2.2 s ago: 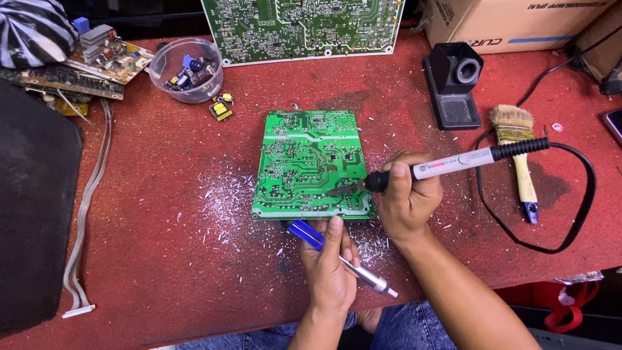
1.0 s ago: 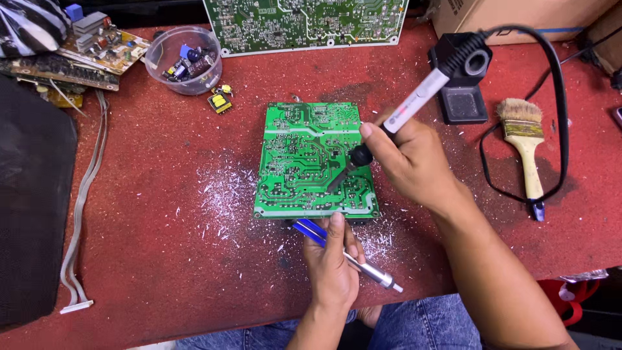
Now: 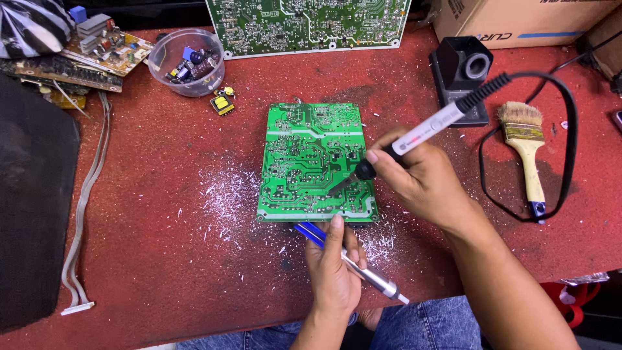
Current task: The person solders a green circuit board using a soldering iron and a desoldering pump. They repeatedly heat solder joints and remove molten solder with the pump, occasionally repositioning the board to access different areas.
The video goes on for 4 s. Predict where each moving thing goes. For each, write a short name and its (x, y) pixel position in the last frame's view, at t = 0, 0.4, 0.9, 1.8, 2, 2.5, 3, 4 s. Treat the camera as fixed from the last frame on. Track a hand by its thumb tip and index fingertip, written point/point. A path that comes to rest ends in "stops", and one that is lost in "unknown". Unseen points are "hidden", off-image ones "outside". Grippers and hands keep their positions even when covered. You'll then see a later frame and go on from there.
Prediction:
small green circuit board: (316, 161) (317, 160) (316, 158) (318, 159) (322, 153) (332, 152) stops
grey and black soldering iron: (416, 137) (467, 143) (455, 151) (425, 128) (453, 124) (476, 129) (462, 134) (461, 129)
blue and silver desoldering pump: (345, 259) (347, 257) (346, 252) (350, 255) (353, 254) (366, 269) (316, 258) (280, 132)
left hand: (340, 219)/(337, 232) (331, 218)/(335, 228) (329, 216)/(336, 227) (333, 215)/(338, 225) (339, 210)/(343, 221) (337, 218)/(357, 215) (280, 231)/(295, 217) (275, 127)/(271, 105)
right hand: (371, 156)/(370, 158) (434, 141)/(418, 154) (416, 151)/(402, 162) (371, 150)/(380, 152) (405, 132)/(403, 138) (443, 121)/(439, 131) (419, 136)/(423, 138) (436, 123)/(429, 127)

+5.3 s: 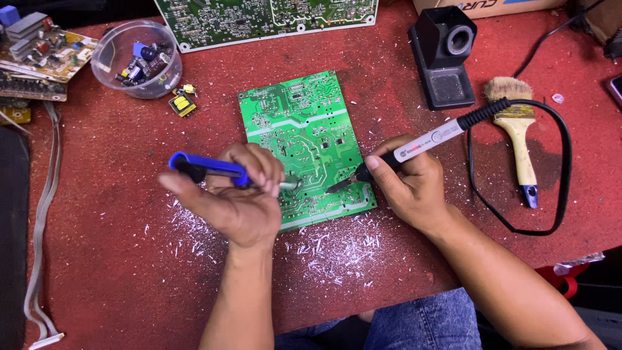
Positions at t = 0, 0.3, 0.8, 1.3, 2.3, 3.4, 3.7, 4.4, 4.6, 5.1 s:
grey and black soldering iron: (416, 148) (418, 152) (423, 151) (425, 155) (424, 157) (359, 149) (368, 149) (385, 147) (392, 144) (438, 128)
blue and silver desoldering pump: (238, 175) (225, 166) (237, 159) (250, 156) (260, 156) (250, 156) (234, 165) (241, 194) (247, 193) (291, 181)
left hand: (167, 187)/(256, 186) (192, 153)/(221, 126) (206, 154)/(246, 133) (228, 146)/(260, 128) (250, 147)/(276, 134) (233, 149)/(263, 134) (226, 156)/(222, 134) (245, 188)/(229, 169) (253, 187)/(239, 168) (314, 184)/(312, 170)
right hand: (370, 160)/(375, 157) (382, 158)/(374, 160) (382, 156)/(379, 157) (382, 156)/(387, 158) (382, 158)/(385, 164) (321, 180)/(335, 165) (327, 180)/(336, 167) (343, 172)/(350, 165) (347, 169)/(356, 162) (384, 136)/(389, 143)

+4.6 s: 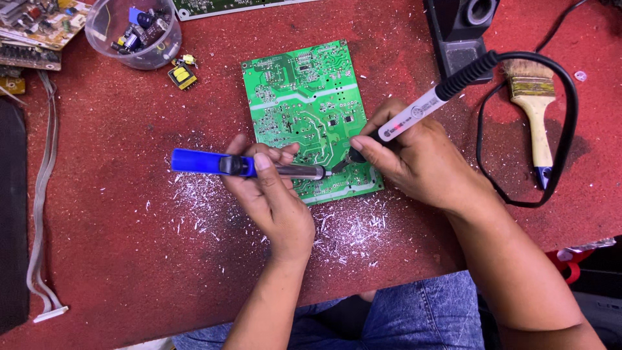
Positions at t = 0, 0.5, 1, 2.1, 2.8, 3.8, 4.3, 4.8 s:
grey and black soldering iron: (406, 118) (457, 101) (434, 104) (424, 116) (417, 133) (454, 107) (440, 104) (434, 107)
blue and silver desoldering pump: (252, 167) (299, 155) (213, 177) (250, 151) (253, 152) (371, 183) (213, 168) (207, 164)
left hand: (257, 161)/(243, 141) (323, 158)/(320, 145) (119, 170)/(204, 190) (220, 148)/(252, 127) (227, 148)/(260, 128) (378, 170)/(377, 144) (137, 189)/(228, 179) (178, 156)/(182, 131)
right hand: (357, 145)/(367, 137) (398, 110)/(403, 118) (380, 118)/(385, 131) (377, 131)/(381, 137) (368, 150)/(374, 145) (399, 108)/(405, 129) (387, 113)/(393, 131) (383, 116)/(389, 135)

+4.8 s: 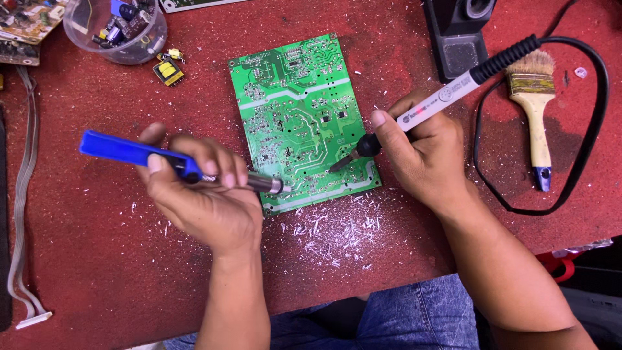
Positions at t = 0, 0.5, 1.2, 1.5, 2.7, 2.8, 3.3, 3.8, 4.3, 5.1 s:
grey and black soldering iron: (430, 106) (429, 108) (420, 125) (419, 129) (457, 105) (456, 103) (435, 111) (448, 105) (460, 102) (466, 122)
blue and silver desoldering pump: (189, 167) (226, 149) (239, 145) (237, 149) (281, 162) (221, 160) (179, 172) (213, 161) (216, 164) (248, 133)
left hand: (157, 160)/(161, 132) (198, 149)/(226, 120) (225, 146)/(243, 121) (222, 148)/(240, 122) (309, 160)/(301, 132) (244, 154)/(228, 125) (137, 167)/(160, 136) (167, 172)/(206, 132) (158, 150)/(208, 131) (221, 122)/(237, 98)
right hand: (376, 116)/(382, 135) (374, 119)/(380, 135) (369, 135)/(375, 144) (366, 141)/(373, 147) (395, 110)/(401, 130) (395, 108)/(400, 126) (379, 119)/(382, 138) (389, 110)/(396, 132) (401, 107)/(407, 128) (418, 117)/(418, 136)

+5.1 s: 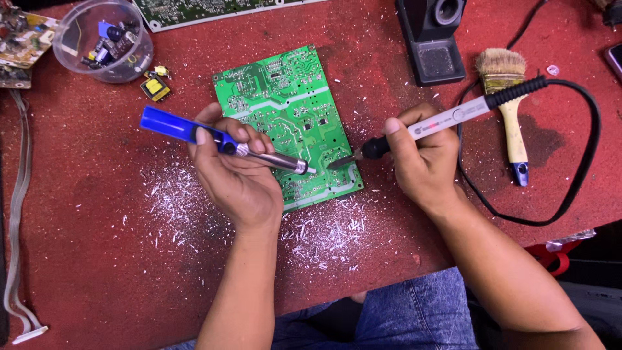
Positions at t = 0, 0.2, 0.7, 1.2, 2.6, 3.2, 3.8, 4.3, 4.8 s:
grey and black soldering iron: (437, 123) (438, 122) (432, 123) (432, 127) (412, 144) (415, 146) (414, 144) (411, 160) (409, 136)
blue and silver desoldering pump: (227, 144) (234, 142) (239, 142) (240, 142) (234, 141) (206, 152) (211, 150) (223, 135) (239, 130)
left hand: (201, 135)/(216, 111) (214, 131)/(225, 110) (223, 132)/(235, 111) (230, 134)/(237, 112) (230, 132)/(229, 109) (127, 155)/(214, 136) (165, 125)/(211, 130) (221, 124)/(219, 102) (254, 124)/(235, 96)
right hand: (392, 121)/(394, 139) (391, 122)/(393, 140) (386, 125)/(388, 138) (384, 129)/(388, 142) (357, 154)/(364, 154) (358, 154)/(365, 156) (359, 154)/(364, 155) (355, 164)/(365, 161) (353, 146)/(358, 149)

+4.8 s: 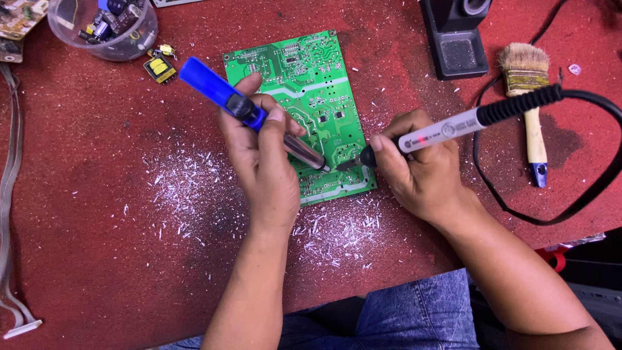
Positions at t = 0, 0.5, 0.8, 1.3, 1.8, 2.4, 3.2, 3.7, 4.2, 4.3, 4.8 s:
grey and black soldering iron: (437, 132) (425, 154) (430, 174) (449, 173) (463, 135) (491, 126) (474, 124) (465, 124) (461, 128) stops
blue and silver desoldering pump: (258, 119) (261, 121) (261, 121) (257, 123) (269, 125) (181, 143) (229, 138) (271, 136) stops
left hand: (274, 113)/(255, 81) (277, 116)/(261, 91) (276, 115)/(261, 93) (271, 116)/(255, 90) (288, 120)/(270, 94) (178, 154)/(189, 114) (207, 131)/(218, 92) (263, 124)/(283, 106) (273, 127)/(288, 111) stops
right hand: (376, 140)/(380, 144) (370, 155)/(379, 157) (374, 169)/(378, 162) (393, 167)/(390, 162) (415, 133)/(404, 138) (443, 119)/(426, 129) (423, 122)/(411, 136) (415, 128)/(402, 145) (411, 131)/(399, 144) stops

